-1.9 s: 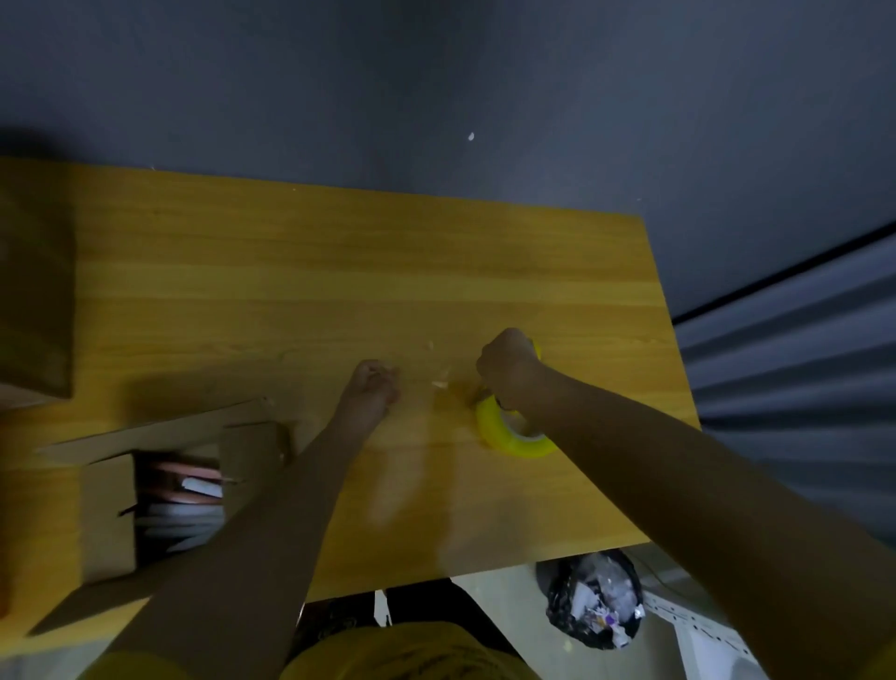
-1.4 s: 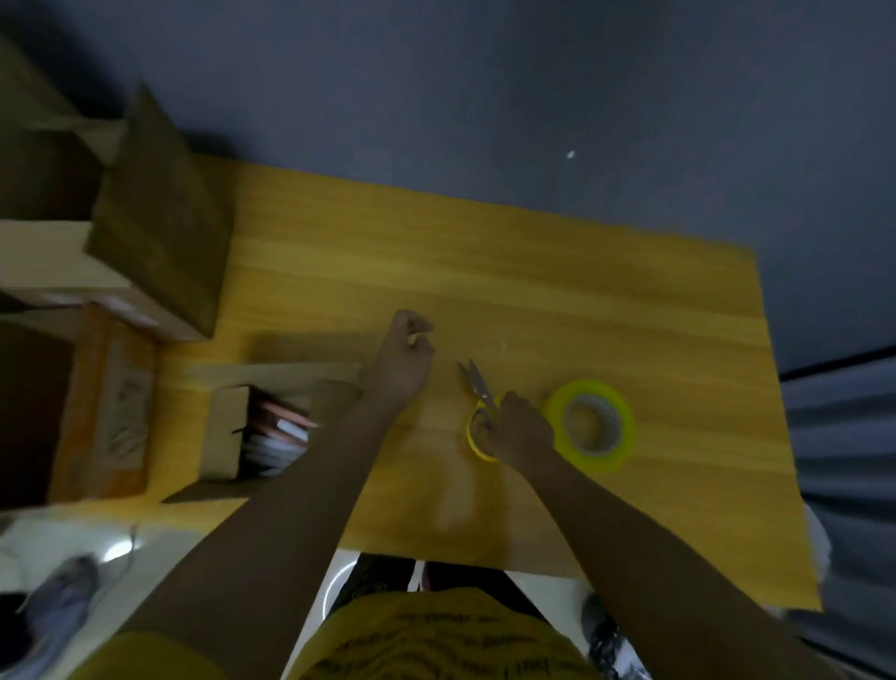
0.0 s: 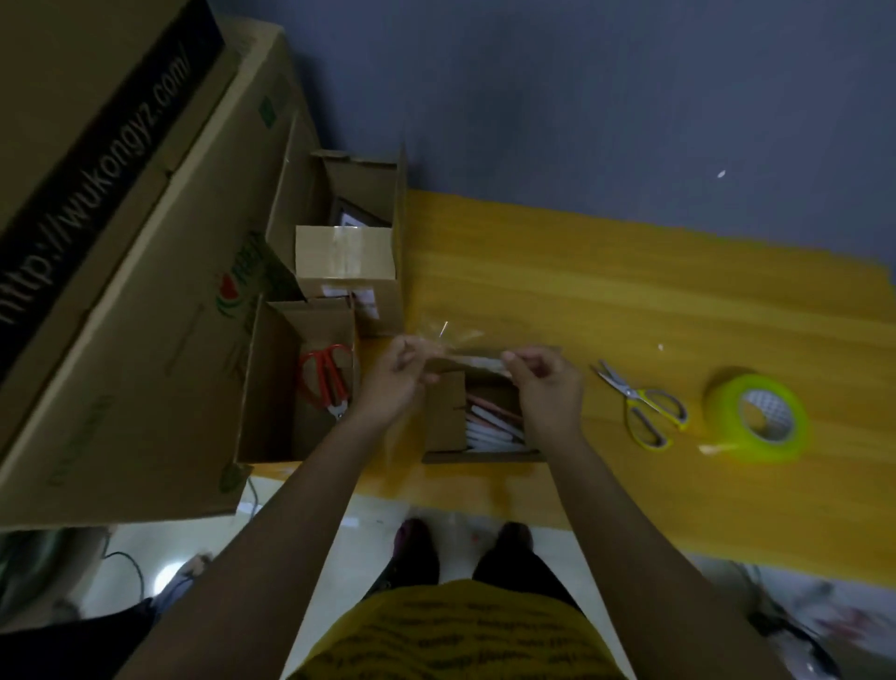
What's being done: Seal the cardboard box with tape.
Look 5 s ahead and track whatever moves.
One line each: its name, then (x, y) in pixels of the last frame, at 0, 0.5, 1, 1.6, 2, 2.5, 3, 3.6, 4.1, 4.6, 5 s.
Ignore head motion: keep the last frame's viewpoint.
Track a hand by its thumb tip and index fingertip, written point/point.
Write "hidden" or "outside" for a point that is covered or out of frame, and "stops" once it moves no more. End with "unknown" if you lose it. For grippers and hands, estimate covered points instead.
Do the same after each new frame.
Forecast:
clear tape strip: (466, 353) (488, 359) (466, 393) (456, 407) (457, 406) (456, 406) (458, 397) (445, 393) (438, 394) (433, 400) (439, 393)
left hand: (430, 347)/(436, 346) (441, 323)/(459, 335) (429, 383)/(420, 374) (422, 402)/(417, 391) (431, 407)/(421, 394) (421, 412)/(428, 386) (425, 408)/(427, 395) (435, 414)/(444, 385) (422, 398)/(433, 374) (424, 396)/(439, 372) (439, 378)/(438, 378)
right hand: (507, 352)/(508, 358) (536, 353)/(535, 357) (506, 375)/(513, 389) (485, 391)/(497, 405) (489, 396)/(502, 404) (483, 404)/(492, 408) (470, 392)/(484, 395) (448, 379)/(453, 388) (457, 392)/(449, 397) (440, 383)/(439, 393) (439, 385)/(437, 398)

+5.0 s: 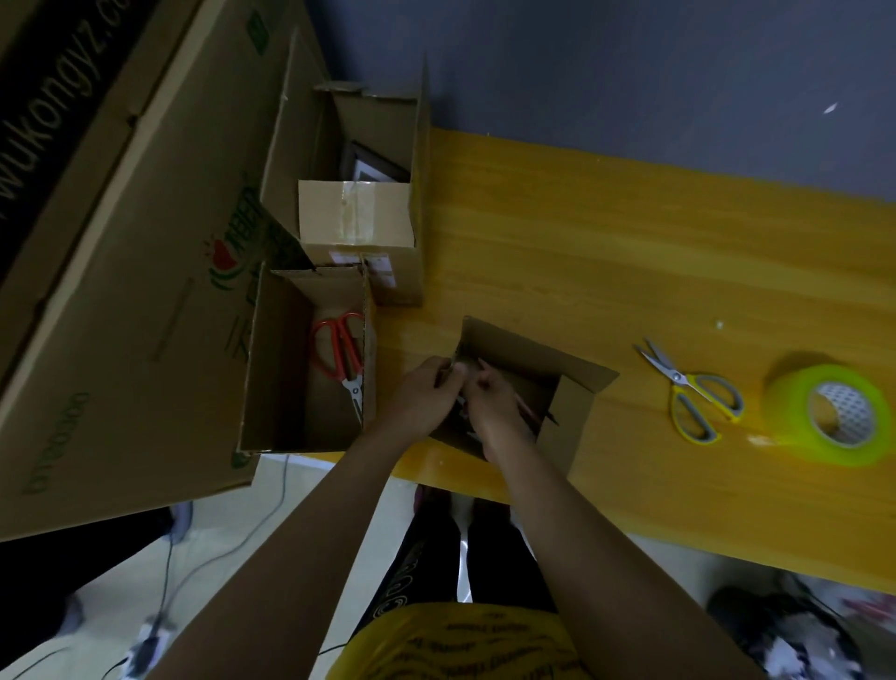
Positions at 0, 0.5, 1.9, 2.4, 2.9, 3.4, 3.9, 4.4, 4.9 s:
yellow tape roll: (830, 414) (830, 414) (830, 414) (830, 414) (830, 414) (830, 414) (830, 414) (832, 410) (861, 412)
small cardboard box of pens: (518, 397) (523, 399) (538, 387) (544, 392) (548, 389) (546, 379) (539, 389) stops
clear tape strip: (461, 376) hidden (486, 379) (490, 383) (498, 384) hidden hidden hidden hidden
left hand: (461, 361)/(460, 358) (452, 371)/(446, 371) (484, 370)/(489, 377) (480, 394)/(469, 384) (486, 386)/(476, 376) (550, 338)/(554, 328) (773, 394)/(763, 380) (778, 402)/(768, 375) (811, 384)/(802, 385)
right hand: (461, 365)/(459, 380) (461, 374)/(448, 374) (490, 374)/(493, 373) (498, 369)/(497, 375) (511, 383)/(501, 373) (665, 401)/(649, 385) (845, 434)/(843, 408) (798, 443)/(795, 414) (837, 442)/(832, 422)

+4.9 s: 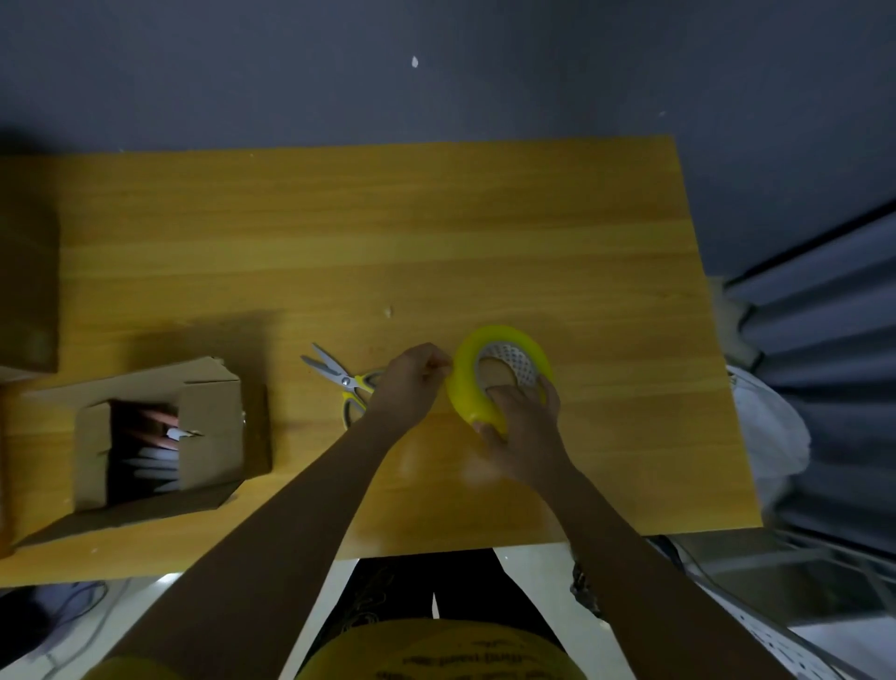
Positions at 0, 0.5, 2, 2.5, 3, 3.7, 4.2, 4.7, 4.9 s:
yellow tape roll: (501, 377) (502, 355) hidden hidden hidden hidden outside (716, 154) (627, 242)
left hand: (443, 364)/(445, 364) (484, 331)/(496, 352) unknown
right hand: (478, 416)/(485, 393) (496, 383)/(498, 366) unknown

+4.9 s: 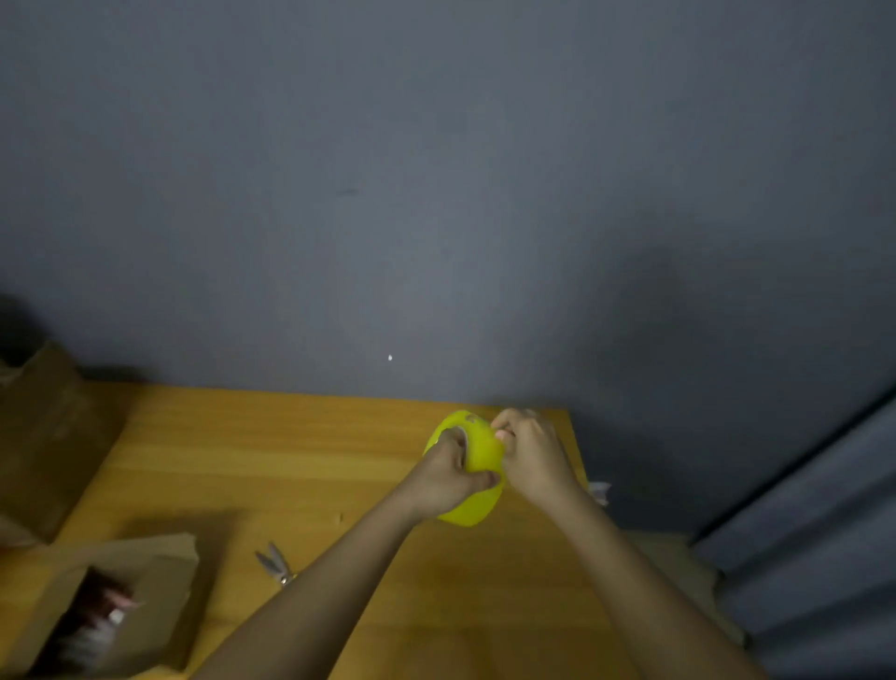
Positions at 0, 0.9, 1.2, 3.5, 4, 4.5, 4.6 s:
yellow tape roll: (466, 467) (451, 604) (451, 617) (399, 571) (401, 580) (411, 596) (424, 594)
yellow-handled scissors: (284, 575) (284, 575) (284, 575) (284, 575) (314, 629) outside outside
left hand: (497, 476)/(480, 451) (474, 598)/(452, 572) (472, 605)/(451, 587) (379, 509)/(378, 513) (379, 506)/(381, 510) (420, 519)/(419, 531) (440, 521)/(441, 534)
right hand: (503, 429)/(495, 427) (474, 561)/(479, 567) (471, 567)/(473, 572) (356, 618)/(357, 631) unknown

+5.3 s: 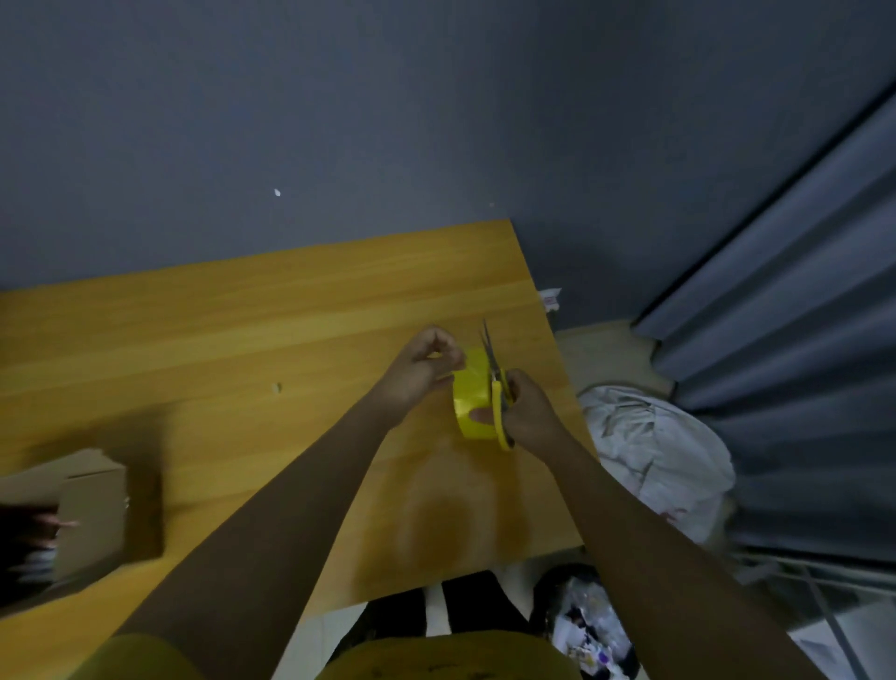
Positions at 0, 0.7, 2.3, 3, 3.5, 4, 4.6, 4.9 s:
yellow tape roll: (476, 395) (488, 428) stops
yellow-handled scissors: (497, 386) (464, 406) (471, 422) (436, 431) (433, 433) (436, 432) (445, 365) (437, 370)
clear tape strip: hidden (423, 414) (407, 443) (399, 445) (399, 446) (384, 441) (363, 427) (353, 411)
left hand: (458, 348)/(454, 353) (404, 417)/(404, 420) (373, 453)/(373, 463) (365, 447)/(367, 455) (362, 449)/(366, 456) (337, 437)/(342, 443) (343, 428)/(345, 435) (341, 405)/(342, 411)
right hand: (472, 413)/(497, 396) (463, 421)/(482, 424) (482, 412)/(487, 386) (459, 398)/(444, 416) (443, 396)/(425, 410) (444, 402)/(447, 414) (451, 358)/(444, 350) (448, 365)/(448, 357)

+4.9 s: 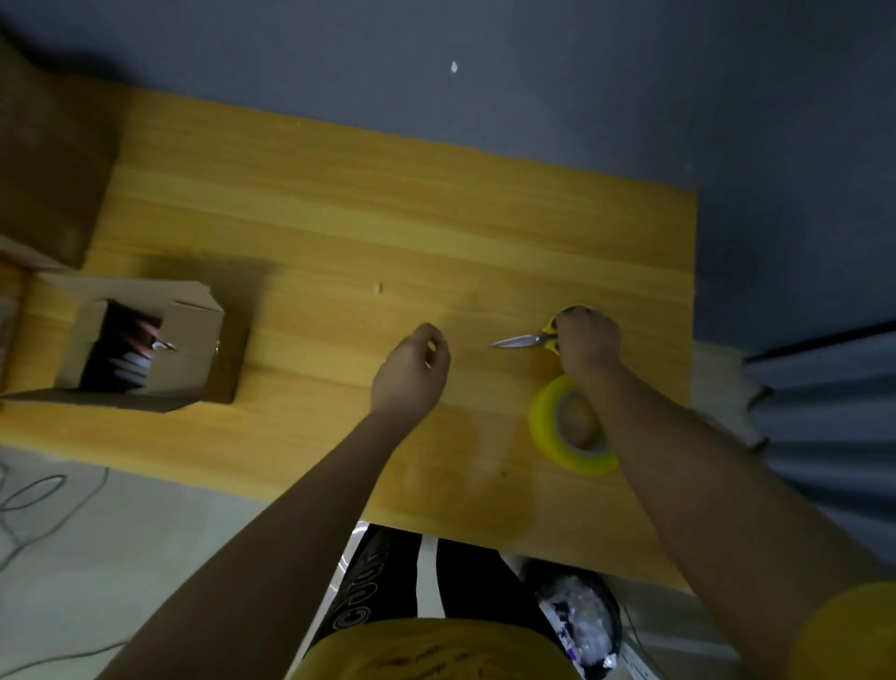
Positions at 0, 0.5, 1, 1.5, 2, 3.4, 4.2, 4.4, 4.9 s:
small cardboard box of pens: (144, 344) (144, 344) (144, 344) (144, 344) (144, 344) (144, 344) (134, 359) stops
clear tape strip: (456, 351) (420, 295) (234, 299) (163, 344) (180, 347) (188, 348) (174, 350) stops
left hand: (446, 339)/(445, 345) (403, 288)/(410, 299) (183, 270)/(192, 290) (105, 315)/(116, 323) (145, 327)/(132, 335) (155, 341)/(132, 339) (144, 356)/(125, 342) (141, 365)/(108, 346) (144, 328)/(140, 324)
right hand: (562, 337)/(564, 327) (466, 312)/(435, 318) (315, 308)/(313, 307) (212, 343)/(206, 352) (219, 349)/(213, 359) (211, 340)/(251, 339) (192, 376)/(192, 364) (199, 373)/(196, 361) (187, 374)/(206, 365)

